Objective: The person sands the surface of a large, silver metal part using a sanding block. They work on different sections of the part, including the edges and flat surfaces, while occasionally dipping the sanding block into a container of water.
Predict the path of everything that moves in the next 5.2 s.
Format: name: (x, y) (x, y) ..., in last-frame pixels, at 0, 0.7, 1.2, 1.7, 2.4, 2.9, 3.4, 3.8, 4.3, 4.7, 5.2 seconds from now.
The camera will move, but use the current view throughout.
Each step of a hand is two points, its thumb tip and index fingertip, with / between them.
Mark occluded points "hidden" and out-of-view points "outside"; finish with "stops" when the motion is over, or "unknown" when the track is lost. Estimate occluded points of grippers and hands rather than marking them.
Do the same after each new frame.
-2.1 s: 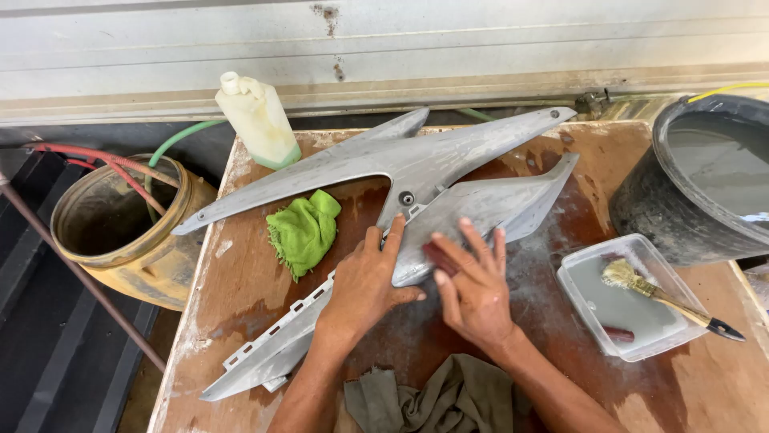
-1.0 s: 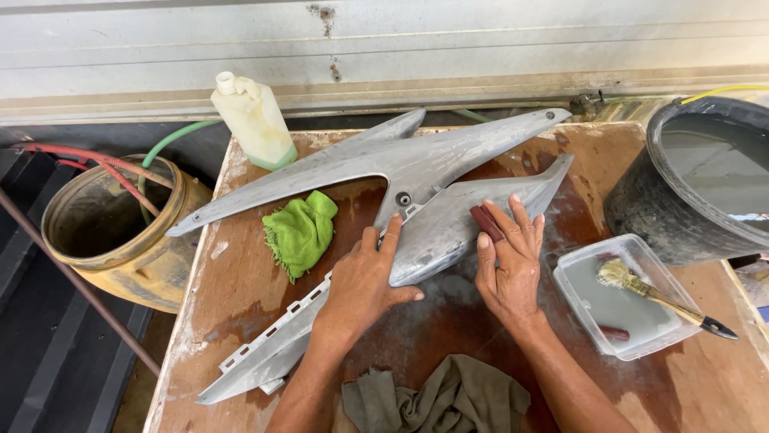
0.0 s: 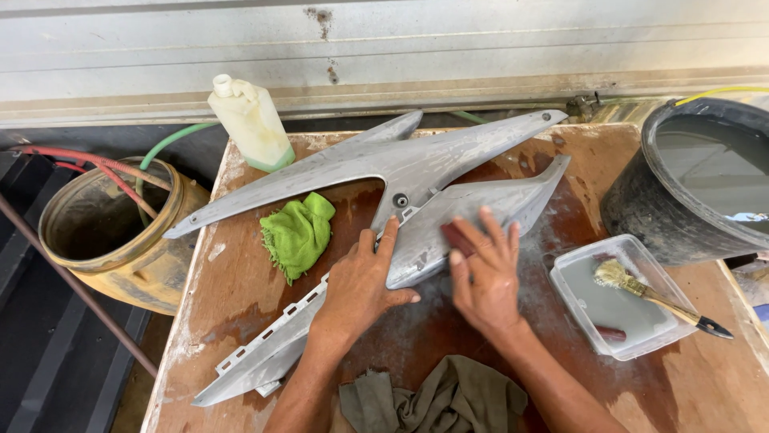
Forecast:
long silver fairing panel with slotted tabs: (407, 254) (403, 255) (402, 256) (403, 257) (406, 256) (405, 256) (423, 267) (424, 266) (441, 282) (448, 283) (459, 287)
dark red sanding block: (458, 239) (428, 260) (428, 257) (431, 254) (452, 241) (449, 247) (487, 220) (488, 220) (503, 243) (522, 252) (546, 264)
left hand: (415, 303)/(392, 220) (415, 304)/(391, 219) (414, 304)/(392, 221) (415, 304)/(392, 220) (416, 304)/(394, 220) (415, 305)/(393, 220) (409, 302)/(422, 235) (408, 293)/(418, 237) (409, 306)/(417, 287) (414, 315)/(416, 297) (475, 333)/(478, 311)
right hand: (452, 250)/(447, 238) (424, 269)/(417, 256) (425, 265)/(416, 254) (427, 263)/(419, 253) (446, 251)/(441, 239) (444, 256)/(436, 242) (483, 233)/(474, 211) (486, 231)/(474, 211) (498, 250)/(489, 252) (516, 260)/(507, 252) (541, 272)/(532, 265)

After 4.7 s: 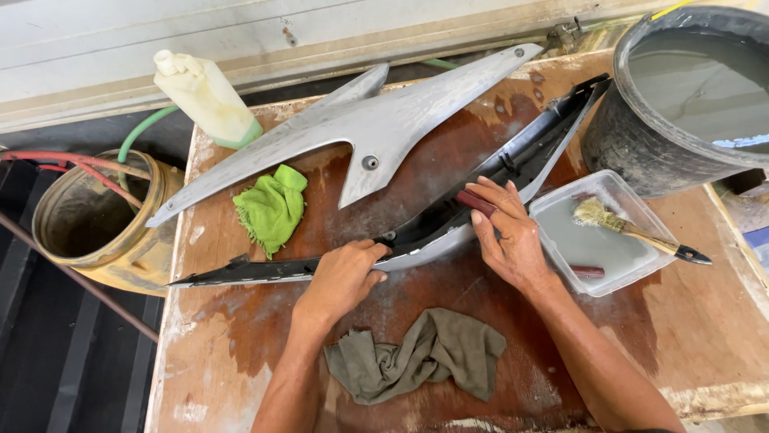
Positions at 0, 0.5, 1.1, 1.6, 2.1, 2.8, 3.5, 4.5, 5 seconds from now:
long silver fairing panel with slotted tabs: (416, 243) (424, 245) (424, 245) (424, 245) (424, 245) (424, 245) (433, 235) (419, 221) (415, 217)
dark red sanding block: (476, 202) (504, 212) (580, 234) (592, 243) (567, 235) (522, 220) (499, 227) (459, 180) (442, 191)
left hand: (382, 277)/(383, 260) (435, 288)/(438, 267) (564, 255)/(561, 242) (566, 236)/(563, 223) (564, 235)/(567, 214) (455, 264)/(450, 231) (429, 259)/(424, 262) (403, 205)/(401, 215) (402, 200)/(400, 205)
right hand: (470, 211)/(462, 204) (499, 220)/(491, 214) (577, 234)/(583, 230) (584, 254)/(588, 263) (580, 244)/(589, 251) (520, 236)/(520, 237) (492, 233)/(487, 227) (453, 191)/(445, 170) (435, 202)/(427, 176)

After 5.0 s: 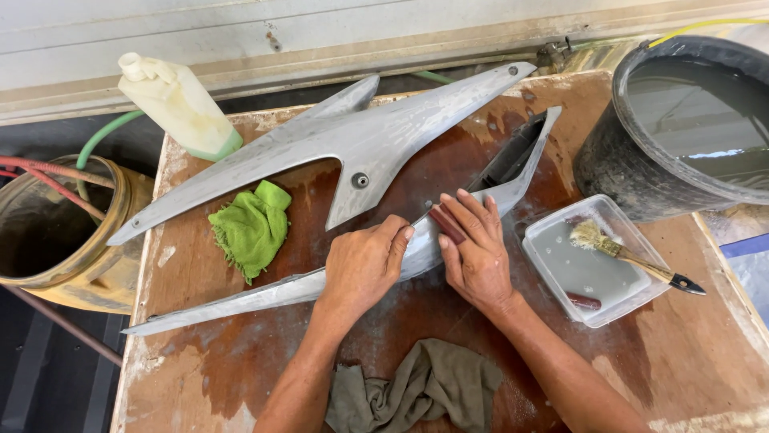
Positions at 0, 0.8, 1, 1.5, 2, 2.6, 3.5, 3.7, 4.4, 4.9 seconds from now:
long silver fairing panel with slotted tabs: (417, 249) (413, 252) (414, 252) (410, 257) (415, 252) (410, 256) (404, 256) (400, 261) (409, 252) (408, 252)
dark red sanding block: (448, 224) (439, 233) (444, 228) (425, 243) (448, 225) (424, 241) (428, 237) (412, 250) (455, 216) (468, 206)
left hand: (405, 233)/(401, 237) (395, 230)/(402, 231) (393, 232)/(402, 230) (393, 232)/(402, 231) (393, 232)/(401, 231) (392, 232)/(398, 228) (384, 233)/(390, 242) stops
right hand: (440, 235)/(432, 207) (432, 246)/(428, 227) (434, 240)/(432, 224) (417, 254)/(414, 239) (437, 233)/(438, 222) (415, 250)/(414, 238) (418, 245)/(421, 240) (407, 256)/(408, 247) (443, 223)/(446, 221) (457, 212)/(457, 213)

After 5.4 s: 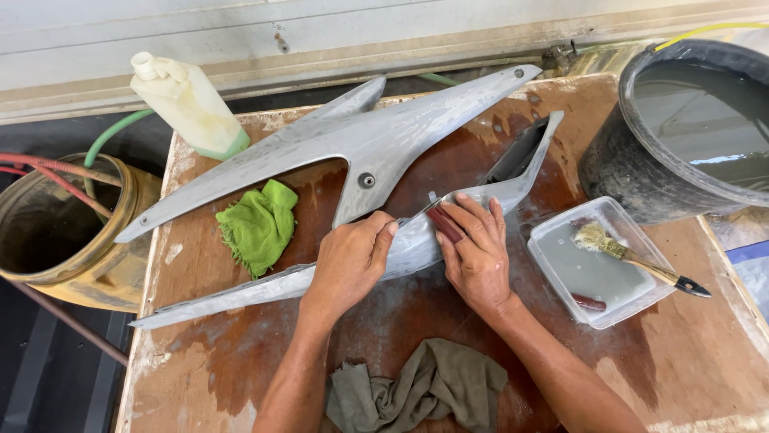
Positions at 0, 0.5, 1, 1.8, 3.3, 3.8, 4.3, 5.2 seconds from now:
long silver fairing panel with slotted tabs: (410, 249) (386, 254) (373, 260) (377, 257) (378, 257) (379, 256) stops
dark red sanding block: (446, 224) (438, 222) (425, 228) (417, 233) (413, 234) (443, 219) (434, 220) (449, 214)
left hand: (388, 226)/(390, 236) (355, 244)/(349, 259) (351, 243)/(347, 260) (357, 240)/(353, 257) (357, 236)/(354, 256) stops
right hand: (437, 231)/(435, 218) (429, 228)/(428, 217) (412, 235)/(418, 237) (407, 240)/(413, 242) (406, 240)/(409, 238) (432, 227)/(435, 229) (427, 233)/(425, 214) (441, 225)/(439, 207)

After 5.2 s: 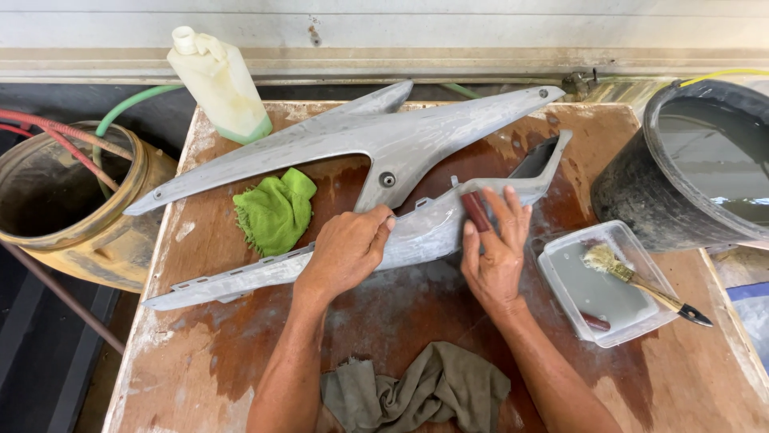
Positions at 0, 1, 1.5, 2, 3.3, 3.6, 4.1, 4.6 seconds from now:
dark red sanding block: (477, 213) (457, 216) (448, 223) (437, 227) (471, 202) (484, 195) (474, 203) (461, 218)
right hand: (468, 223)/(467, 206) (452, 223)/(451, 209) (443, 231)/(440, 221) (432, 237)/(432, 228) (465, 211)/(463, 210) (478, 205)/(473, 203) (469, 213)/(465, 221) (455, 226)/(453, 215)

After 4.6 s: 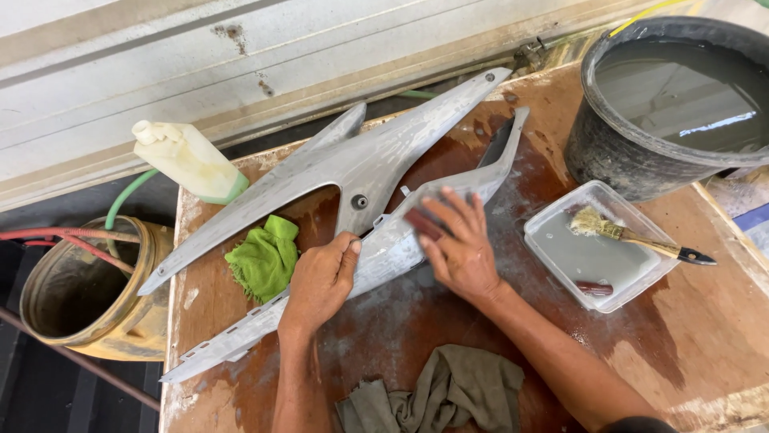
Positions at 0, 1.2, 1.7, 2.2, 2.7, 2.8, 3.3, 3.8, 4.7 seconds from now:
long silver fairing panel with slotted tabs: (381, 254) (381, 248) (373, 255) (366, 263) (367, 265) (367, 262) (350, 263) (347, 270) (348, 272)
dark red sanding block: (424, 225) (450, 198) (419, 228) (396, 250) (400, 239) (407, 224) (404, 218) (391, 233) (379, 250)
left hand: (354, 243)/(354, 260) (349, 241)/(355, 255) (346, 242)/(349, 258) (346, 240)/(345, 259) (345, 244)/(344, 262) (344, 246)/(343, 263) (319, 259)/(321, 272) (325, 259)/(327, 272) (327, 255)/(327, 272)
right hand: (420, 234)/(417, 223) (445, 210)/(441, 199) (413, 239)/(408, 225) (392, 263)/(390, 254) (397, 248)/(394, 235) (405, 235)/(402, 223) (400, 230)/(395, 217) (386, 245)/(388, 242) (379, 259)/(384, 259)

